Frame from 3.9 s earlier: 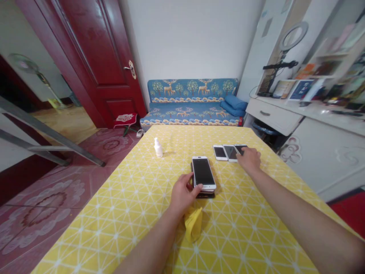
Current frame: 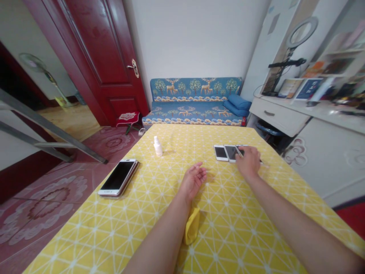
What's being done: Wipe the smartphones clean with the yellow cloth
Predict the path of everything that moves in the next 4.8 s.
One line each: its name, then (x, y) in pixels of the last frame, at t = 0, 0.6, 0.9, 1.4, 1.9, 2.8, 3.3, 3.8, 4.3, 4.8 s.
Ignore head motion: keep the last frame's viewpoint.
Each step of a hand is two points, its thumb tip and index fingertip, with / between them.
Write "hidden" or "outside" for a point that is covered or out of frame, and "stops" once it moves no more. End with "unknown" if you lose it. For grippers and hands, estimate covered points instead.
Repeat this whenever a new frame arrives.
large white smartphone: (247, 152) (254, 158) (240, 148) (202, 166) (203, 167) (201, 170) (200, 170) hidden hidden hidden
medium white smartphone: (232, 153) (232, 153) (232, 153) (231, 153) (222, 157) (202, 166) (201, 166) (193, 159) (202, 154) (151, 161)
small white smartphone: (221, 153) (221, 153) (221, 153) (221, 153) (221, 153) (219, 152) (217, 150) (202, 163) (203, 168) (146, 173)
left hand: (201, 167)/(201, 164) (203, 168)/(203, 164) (204, 167)/(205, 164) (198, 165)/(204, 163) (198, 164)/(205, 163) (204, 169)/(203, 163) (203, 167)/(204, 163) (209, 170)/(204, 162) (206, 174)/(201, 160) (143, 173)/(141, 165)
right hand: (237, 155)/(239, 149) (250, 161)/(259, 158) (241, 150)/(246, 154) (228, 151)/(232, 150) unknown

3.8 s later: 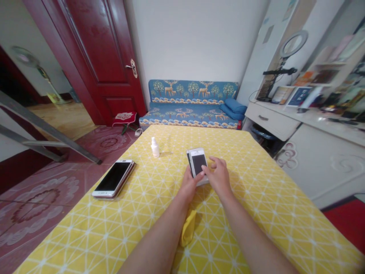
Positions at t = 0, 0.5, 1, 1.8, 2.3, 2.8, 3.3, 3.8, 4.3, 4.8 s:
stack of large smartphones: (113, 179) (113, 179) (113, 179) (113, 179) (119, 173) (120, 173) (123, 170) (115, 179) stops
medium white smartphone: (190, 160) (199, 155) (148, 161) (135, 182) stops
small white smartphone: (199, 164) (200, 169) (143, 174) (144, 175) (141, 178) (138, 179) (136, 179) (138, 177) (136, 177) (155, 191)
yellow cloth: (189, 228) (189, 228) (189, 228) (189, 228) (189, 228) (189, 228) (189, 228) (181, 221) (196, 193) (195, 192)
left hand: (205, 172)/(201, 163) (203, 175)/(198, 161) (139, 173)/(138, 165) (148, 183)/(141, 169) (131, 167)/(111, 165) (131, 165)/(116, 167) (131, 167)/(118, 163) (140, 189)/(135, 183) (141, 193)/(141, 180) (155, 211)/(161, 196)
right hand: (204, 165)/(207, 157) (205, 169)/(205, 160) (200, 167)/(200, 162) (196, 170)/(192, 171) (187, 178)/(185, 176) unknown

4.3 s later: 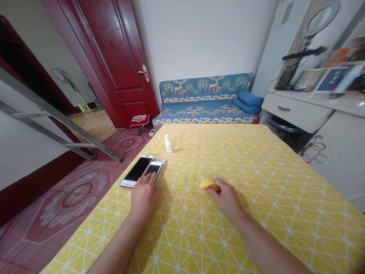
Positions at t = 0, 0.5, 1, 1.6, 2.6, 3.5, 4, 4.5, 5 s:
small white smartphone: (152, 171) (170, 184) (184, 185) (201, 174) (206, 183) (212, 188) (197, 168) (212, 185) (196, 168)
yellow cloth: (208, 184) (207, 183) (213, 183) (225, 176) (205, 175) (210, 168) (194, 179) (220, 169) (197, 174)
left hand: (158, 185)/(157, 174) (171, 200)/(176, 188) (184, 201)/(179, 181) (203, 173)/(205, 170) (200, 174)/(208, 172) (209, 186)/(214, 174) (193, 170)/(200, 169) (208, 185)/(212, 176) (196, 177)/(196, 166)
right hand: (208, 187)/(208, 186) (208, 185)/(212, 192) (214, 180)/(213, 178) (226, 172)/(228, 176) (209, 183)/(201, 171) (215, 175)/(210, 161) (203, 188)/(194, 175) (222, 171)/(218, 163) (204, 186)/(199, 171)

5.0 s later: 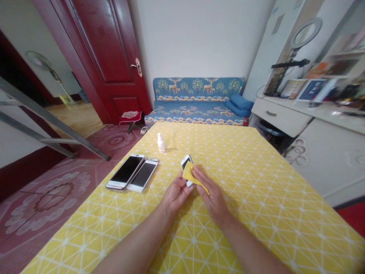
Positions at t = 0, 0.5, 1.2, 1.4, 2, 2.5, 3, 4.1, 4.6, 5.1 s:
small white smartphone: (189, 168) (196, 176) (186, 172) (184, 171) (196, 193) (174, 175) (195, 175) (223, 150) stops
yellow cloth: (191, 175) (186, 180) (201, 182) (198, 183) (214, 182) (190, 235) stops
left hand: (188, 177)/(189, 167) (192, 177)/(200, 176) (182, 170)/(186, 163) (183, 170)/(182, 161) (194, 177)/(199, 173) (168, 166)/(180, 165) (191, 173)/(197, 167) (197, 175)/(197, 170) (198, 177)/(200, 174) (199, 179)/(200, 175)
right hand: (198, 187)/(192, 172) (195, 187)/(188, 172) (203, 180)/(199, 170) (198, 182)/(200, 180) (207, 178)/(206, 178) (195, 185)/(190, 193) (200, 180)/(201, 176) (218, 154)/(229, 150) (221, 155)/(226, 155) (224, 155)/(229, 154)

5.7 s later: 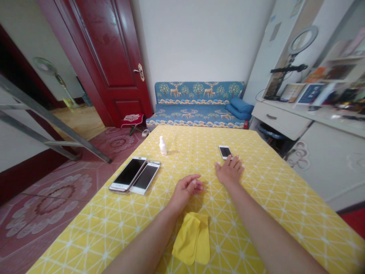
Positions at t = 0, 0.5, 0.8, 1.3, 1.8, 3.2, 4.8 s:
medium white smartphone: (145, 177) (144, 177) (173, 178) (181, 177) (176, 171) (194, 177) (195, 183)
yellow cloth: (192, 237) (192, 237) (192, 237) (192, 237) (195, 194) (190, 180) (206, 169)
left hand: (198, 180)/(200, 177) (169, 178)/(161, 165) (187, 185)/(188, 170) (182, 183)/(176, 167) (184, 174)/(179, 169) (177, 174)/(197, 180) (188, 178)/(190, 177)
right hand: (218, 162)/(231, 157) (218, 167)/(230, 161) (218, 167)/(230, 161) (202, 184)/(202, 179) (199, 190)/(198, 187) (192, 193)/(184, 178) (207, 180)/(205, 170)

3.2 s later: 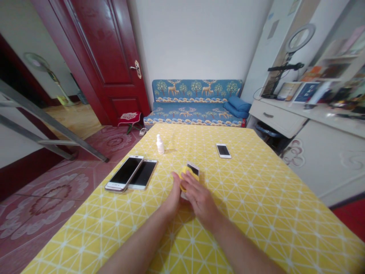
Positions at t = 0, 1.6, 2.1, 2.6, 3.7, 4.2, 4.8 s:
medium white smartphone: (191, 175) (193, 181) (177, 170) hidden (167, 169) (203, 170) (218, 161)
yellow cloth: (187, 178) (203, 167) (183, 183) (183, 168) (175, 202) (202, 207) (206, 206)
left hand: (174, 173)/(194, 178) (185, 177)/(187, 176) (176, 171)/(178, 173) unknown
right hand: (189, 192)/(181, 177) (204, 178)/(203, 168) (191, 194)/(182, 184) (177, 200)/(178, 177) (179, 202)/(178, 200) (208, 176)/(206, 176) unknown

